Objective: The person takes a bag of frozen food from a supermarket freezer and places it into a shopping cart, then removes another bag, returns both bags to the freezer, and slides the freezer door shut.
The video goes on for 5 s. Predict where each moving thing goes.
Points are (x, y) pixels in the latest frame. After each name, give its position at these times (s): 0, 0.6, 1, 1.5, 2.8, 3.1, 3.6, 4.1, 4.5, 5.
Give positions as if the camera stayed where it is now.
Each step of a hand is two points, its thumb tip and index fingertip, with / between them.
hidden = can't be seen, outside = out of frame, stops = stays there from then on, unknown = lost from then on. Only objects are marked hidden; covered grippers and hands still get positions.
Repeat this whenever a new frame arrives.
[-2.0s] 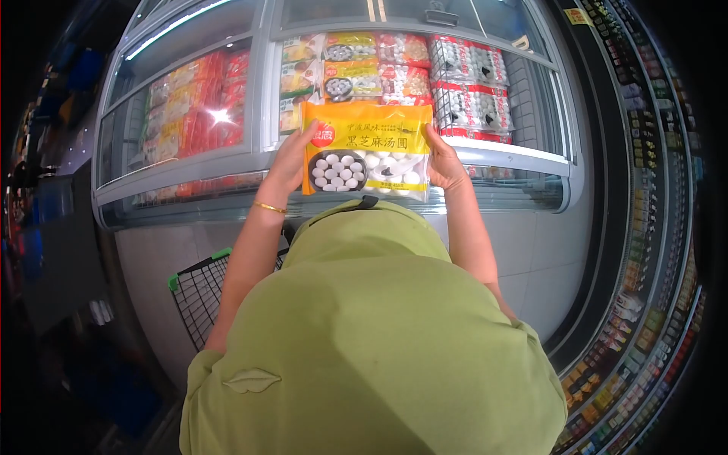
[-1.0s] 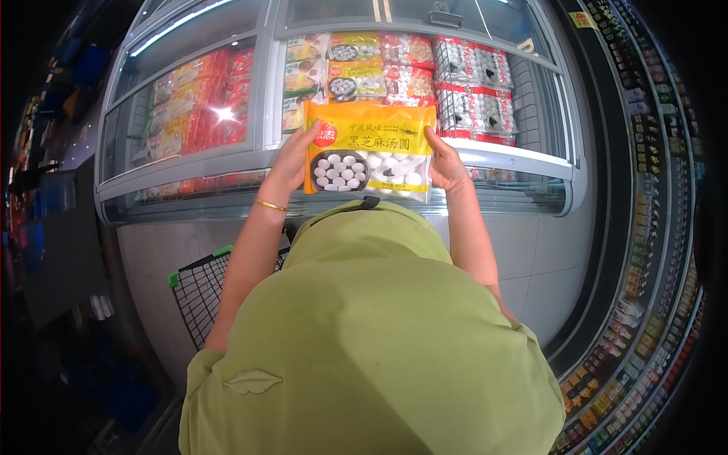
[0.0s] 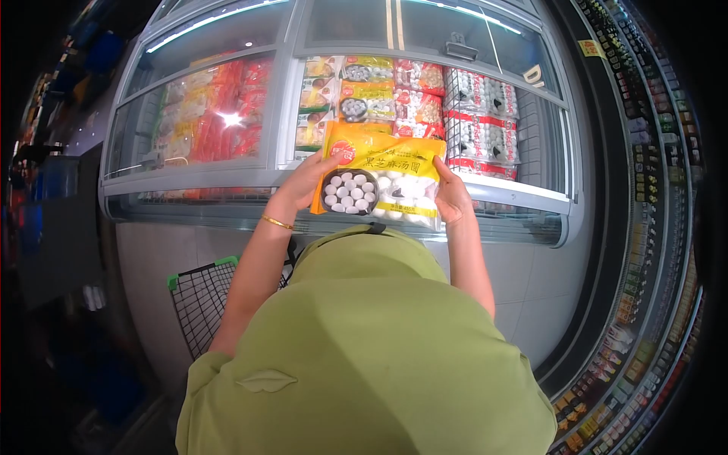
yellow bag of sesame rice balls: (380, 174) (397, 95) (375, 122) (376, 126) (365, 102) stops
left hand: (343, 150)/(353, 149) (371, 78)/(367, 84) (357, 116)/(350, 118) (359, 149)/(354, 140) (301, 148)/(289, 163) (223, 287)/(236, 309) (213, 301)/(230, 308) (274, 326)/(277, 326) (277, 354)/(275, 361) (274, 345)/(267, 344)
right hand: (438, 157)/(418, 153) (423, 86)/(420, 88) (394, 127)/(397, 127) (390, 138)/(393, 135) (383, 140)/(402, 142) (316, 217)/(341, 201) (290, 250)/(312, 250) (228, 314)/(223, 306) (244, 323)/(241, 317) (258, 309)/(259, 305)

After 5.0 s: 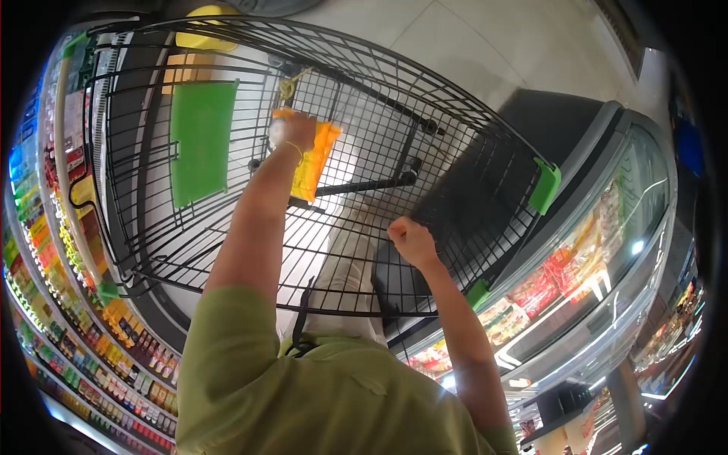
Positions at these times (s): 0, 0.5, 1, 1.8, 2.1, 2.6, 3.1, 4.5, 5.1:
yellow bag of sesame rice balls: (303, 157) (366, 208) (480, 340) (453, 411) (447, 401) (448, 395) (451, 393) (450, 390) (449, 397)
left hand: (309, 137)/(314, 117) (360, 219)/(365, 190) (497, 351)/(499, 327) (465, 431)/(480, 419) (468, 415)/(464, 406) (471, 398)/(467, 394) (472, 393)/(468, 386) (491, 396)/(489, 389) (480, 397)/(480, 388)
right hand: (393, 230)/(396, 229) (368, 235)/(385, 199) (526, 387)/(516, 350) (451, 430)/(456, 422) (443, 421)/(443, 413) (440, 420)/(441, 413) (439, 420)/(438, 413) (441, 418)/(440, 411) (428, 424)/(427, 417)

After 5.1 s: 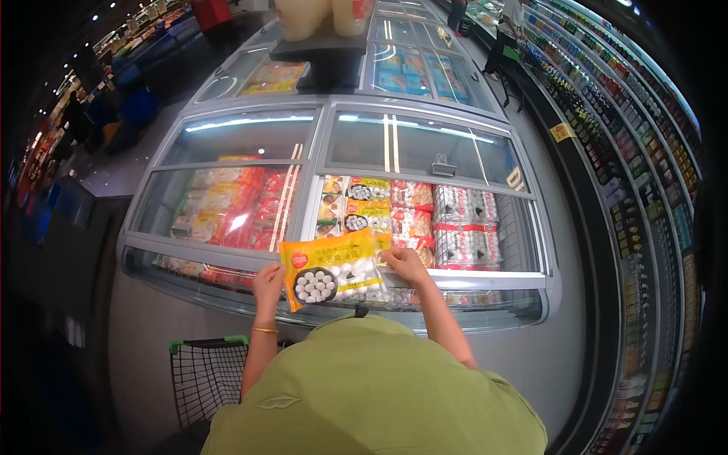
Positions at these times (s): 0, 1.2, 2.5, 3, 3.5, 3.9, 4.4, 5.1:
yellow bag of sesame rice balls: (332, 270) (332, 269) (334, 266) (396, 244) (370, 251) (370, 249) (369, 244) (364, 224)
left hand: (283, 267)/(284, 271) (293, 292)/(301, 302) (298, 265)/(307, 276) (363, 240)/(363, 252) (358, 262)/(355, 270) (351, 256)/(348, 260) (352, 269)/(349, 267) (362, 227)/(358, 232)
right hand: (382, 255)/(382, 258) (378, 273)/(382, 269) (377, 257)/(374, 260) (427, 245)/(427, 247) (393, 258)/(396, 260) (395, 253)/(395, 253) (388, 244)/(387, 236) (414, 243)/(413, 242)

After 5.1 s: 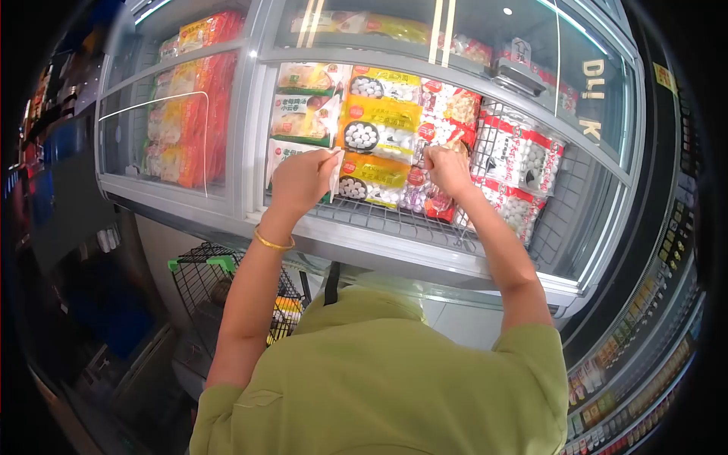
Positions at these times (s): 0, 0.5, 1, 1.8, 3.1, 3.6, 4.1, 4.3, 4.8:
yellow bag of sesame rice balls: (286, 316) (286, 316) (286, 316) (278, 312) (226, 348) (262, 338) (299, 309) (287, 279) (279, 259)
left hand: (336, 163)/(331, 166) (212, 298)/(223, 310) (244, 334)/(253, 334) (266, 314)/(260, 310) (226, 363)/(227, 356) (254, 347)/(252, 333) (272, 324)/(278, 304) (261, 299)/(268, 278) (227, 272)/(247, 257)
right hand: (436, 166)/(434, 166) (335, 212)/(373, 238) (241, 347)/(258, 355) (292, 316)/(293, 304) (215, 330)/(217, 323) (267, 338)/(260, 313) (332, 296)/(324, 279) (333, 263)/(328, 257) (336, 246)/(330, 234)

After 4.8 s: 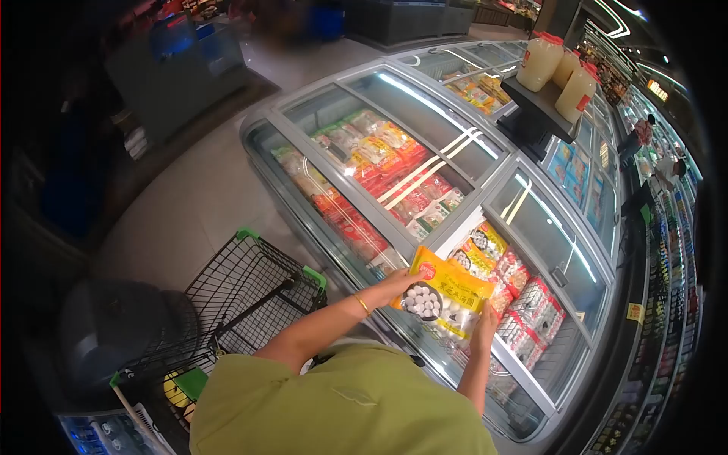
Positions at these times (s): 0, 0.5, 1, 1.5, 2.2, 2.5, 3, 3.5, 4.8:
yellow bag of sesame rice balls: (445, 295) (455, 297) (459, 298) (457, 298) (453, 297) (453, 299) (452, 299) (457, 299) (494, 282)
left hand: (429, 273)/(432, 278) (427, 281)/(427, 283) (420, 274)/(424, 280) (419, 271)/(415, 279) (418, 264)/(411, 269) (415, 269)/(409, 274) (416, 274)/(411, 283) (418, 296)/(411, 305) (475, 266)/(465, 269)
right hand: (489, 302)/(480, 299) (493, 298)/(483, 300) (497, 302)/(488, 305) (496, 297)/(486, 300) (497, 290)/(489, 290) (498, 291)/(489, 294) (490, 286)/(484, 289) (499, 326)/(496, 332) (509, 310)/(506, 305)

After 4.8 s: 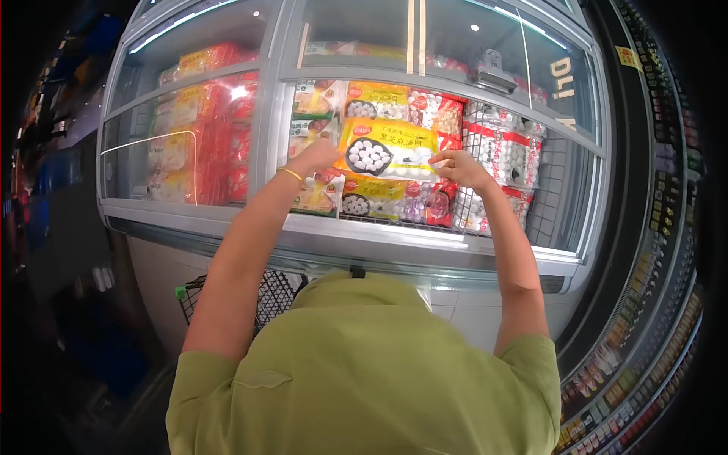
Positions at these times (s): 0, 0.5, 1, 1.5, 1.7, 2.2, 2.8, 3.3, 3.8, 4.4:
yellow bag of sesame rice balls: (388, 150) (378, 185) (380, 191) (378, 191) (374, 191) (373, 192) (374, 184) stops
sliding glass freezer door: (449, 41) (449, 41) (449, 41) (449, 41) (449, 41) (449, 41) (449, 41) (477, 64) (465, 178) (458, 180)
left hand: (347, 149)/(343, 156) (335, 196)/(330, 192) (359, 190)/(364, 181) (352, 182)/(355, 172) (343, 188)/(343, 182) (343, 203)/(342, 203) (390, 146)/(390, 141) (358, 130)/(343, 88) (343, 262)/(326, 231) unknown
right hand: (439, 170)/(432, 163) (428, 224)/(418, 215) (406, 199)/(408, 197) (407, 194)/(412, 192) (396, 198)/(401, 181) (389, 202)/(395, 185) (411, 138)/(417, 136) (473, 108)/(491, 98) (465, 228)/(477, 228) (460, 209)/(468, 221)

